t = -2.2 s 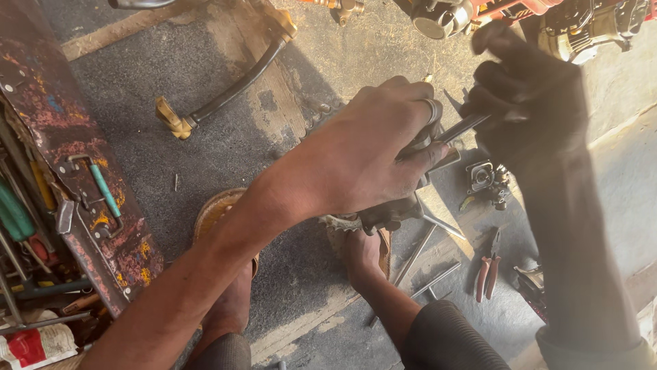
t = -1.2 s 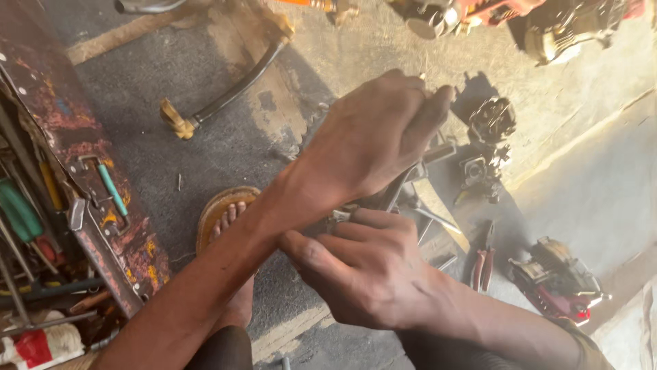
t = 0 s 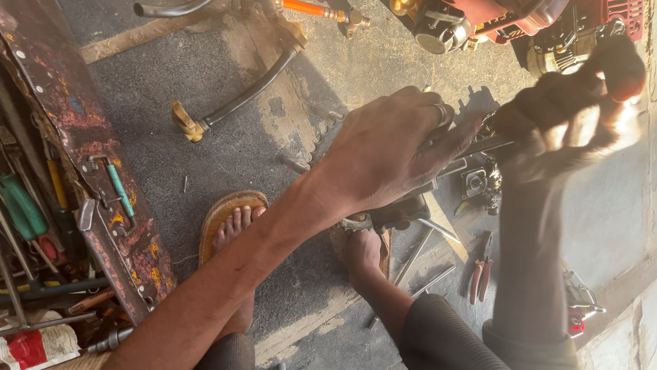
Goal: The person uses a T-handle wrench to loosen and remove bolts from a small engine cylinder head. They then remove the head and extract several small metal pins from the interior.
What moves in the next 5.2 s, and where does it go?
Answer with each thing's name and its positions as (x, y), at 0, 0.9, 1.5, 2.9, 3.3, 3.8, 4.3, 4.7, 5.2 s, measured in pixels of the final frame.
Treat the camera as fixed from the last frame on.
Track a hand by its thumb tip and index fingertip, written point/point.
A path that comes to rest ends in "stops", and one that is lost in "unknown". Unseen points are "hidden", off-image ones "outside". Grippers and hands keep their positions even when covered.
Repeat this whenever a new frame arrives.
grey metal engine housing with gear: (395, 203) (401, 192) (397, 198) (404, 195) (405, 196) (403, 196) (399, 192) (396, 189) (386, 188)
open-end spanner: (491, 146) (465, 171) (473, 182) (496, 174) (491, 164) (480, 184) (470, 175) (450, 173) (455, 179)
left hand: (476, 136)/(419, 152) (454, 129)/(424, 145) (445, 125)/(415, 143) (489, 138)/(428, 147) (482, 150)/(425, 141) (461, 139)/(433, 128) (456, 128)/(425, 128) (449, 128)/(422, 128) (449, 130)/(418, 127)
right hand: (610, 105)/(593, 124) (365, 223)/(351, 224) (359, 231)/(348, 231) (359, 219)/(346, 222) (357, 214)/(349, 220) (355, 215)/(349, 221) (356, 209)/(341, 226) (392, 186)/(380, 183) (451, 202)/(439, 210)

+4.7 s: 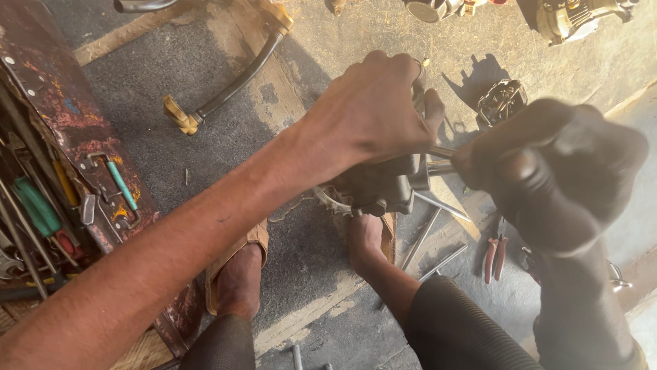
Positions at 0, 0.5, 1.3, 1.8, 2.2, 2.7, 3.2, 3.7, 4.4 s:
grey metal engine housing with gear: (382, 175) (372, 174) (409, 100) (447, 191) (429, 139) (412, 134) (423, 142) (419, 135) (433, 127)
open-end spanner: (447, 154) (421, 161) (487, 190) (500, 196) (458, 159) (469, 181) (451, 208) (448, 184) (443, 212)
left hand: (433, 106)/(407, 109) (433, 108)/(403, 108) (418, 116)/(394, 129) (455, 176)/(440, 145) (453, 203)/(462, 177) (402, 202)/(433, 169) (411, 205)/(440, 178) (428, 190)/(442, 176) (440, 183)/(449, 150)
right hand: (386, 172)/(375, 170) (419, 186)/(405, 195) (359, 182)/(348, 178) (377, 199)/(371, 192) (459, 169)/(450, 155) (481, 200)/(474, 192) (472, 212)/(466, 203) (461, 180)/(451, 174) (461, 237)/(447, 207)

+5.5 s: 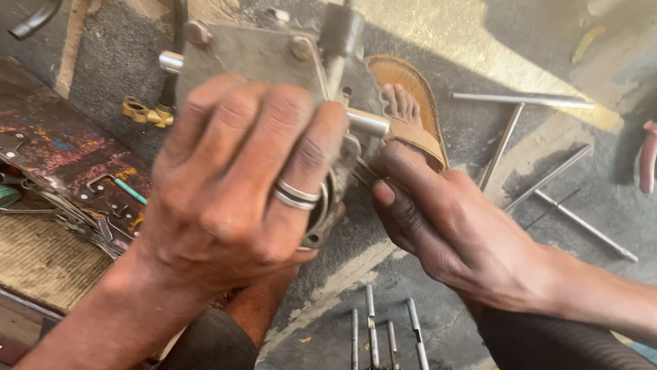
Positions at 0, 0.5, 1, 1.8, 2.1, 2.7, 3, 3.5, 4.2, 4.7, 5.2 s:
grey metal engine housing with gear: (272, 87) (282, 87) (271, 87) (270, 77) (268, 79) (249, 90) (256, 81) (245, 82) (249, 77) (249, 61) (218, 76)
open-end spanner: (370, 177) (409, 152) (388, 117) (401, 148) (386, 125) (371, 158) (400, 145) (399, 74) (395, 140) (399, 94) (388, 77)
left hand: (349, 147)/(333, 100) (338, 146)/(340, 103) (337, 141)/(336, 106) (336, 132)/(336, 90) (337, 131)/(334, 92) (328, 127)/(317, 87) (326, 131)/(327, 88) (334, 125)/(322, 100) (322, 126)/(318, 83) (320, 118)/(315, 78) (331, 97)/(316, 75)
right hand: (382, 198)/(371, 203) (433, 167)/(415, 148) (400, 126)/(393, 106) (427, 152)/(422, 139) (408, 127)/(402, 110) (385, 178)/(378, 178) (425, 153)/(418, 140) (366, 119)/(367, 95) (398, 159)/(386, 145) (393, 109)/(384, 98) (351, 108)/(349, 82)

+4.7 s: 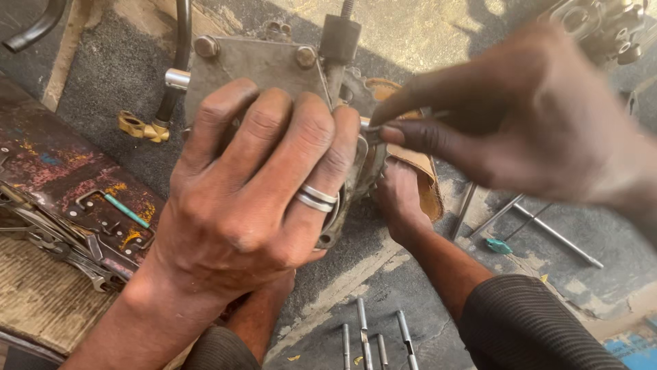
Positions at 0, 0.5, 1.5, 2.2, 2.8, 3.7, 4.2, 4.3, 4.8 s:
grey metal engine housing with gear: (272, 92) (240, 105) (272, 94) (254, 98) (276, 89) (276, 89) (273, 84) (271, 87) (271, 107)
open-end spanner: (400, 121) (381, 107) (404, 133) (394, 112) (421, 82) (402, 76) (411, 120) (411, 128) (385, 179)
left hand: (336, 145)/(334, 109) (349, 126)/(337, 107) (345, 141)/(344, 108) (356, 157)/(356, 116) (346, 150)/(362, 113) (342, 145)/(358, 108) (342, 141)/(351, 115) (342, 145)/(349, 120) (333, 167)/(346, 139)
right hand: (396, 135)/(385, 124) (360, 134)/(355, 109) (396, 138)/(389, 132) (405, 131)/(406, 110) (397, 121)/(391, 107) (376, 118)/(362, 110) (385, 133)/(393, 122) (380, 132)/(387, 129) (390, 165)/(387, 153)

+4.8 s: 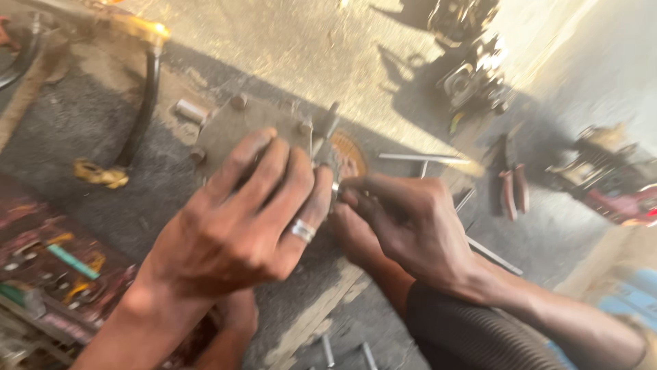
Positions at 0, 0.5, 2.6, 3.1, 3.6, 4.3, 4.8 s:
grey metal engine housing with gear: (257, 139) (269, 136) (302, 138) hidden hidden (321, 140) (317, 148)
open-end spanner: (354, 193) (461, 144) (458, 127) stops
large T-handle wrench: (472, 243) (472, 243) outside hidden hidden outside outside
left hand: (310, 187)/(321, 163) (305, 229)/(317, 189) (301, 138)/(265, 59) unknown
right hand: (356, 185)/(352, 176) (417, 143)/(420, 131) (499, 186)/(521, 174) outside unknown

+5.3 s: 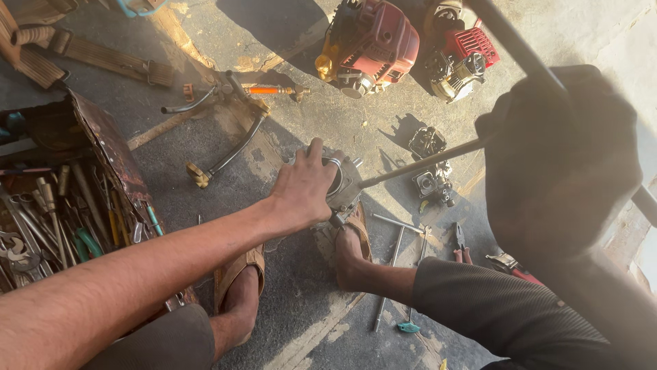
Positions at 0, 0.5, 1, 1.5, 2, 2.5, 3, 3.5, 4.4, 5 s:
grey metal engine housing with gear: (342, 185) (342, 184) (341, 181) (339, 185) (337, 179) (330, 170) (323, 175) stops
large T-handle wrench: (508, 136) (514, 160) (523, 145) (495, 184) (461, 136) (457, 115) (445, 126) (450, 112) (445, 120) (440, 138)
left hand: (316, 206)/(332, 151) (320, 210)/(334, 153) (329, 207)/(333, 155) (332, 206)/(331, 150) (340, 194)/(340, 146) (340, 171)/(315, 157) (317, 151)/(306, 133) (325, 157)/(305, 128) (328, 141)/(310, 130) (329, 142)/(313, 133)
right hand: (343, 234)/(335, 243) (344, 232)/(336, 241) (342, 233)/(337, 240) (338, 230)/(337, 231) (386, 207)/(382, 194) (436, 114)/(416, 69) (422, 105)/(404, 73) (452, 64)/(463, 21) (409, 122)/(433, 121) (406, 123)/(421, 118)

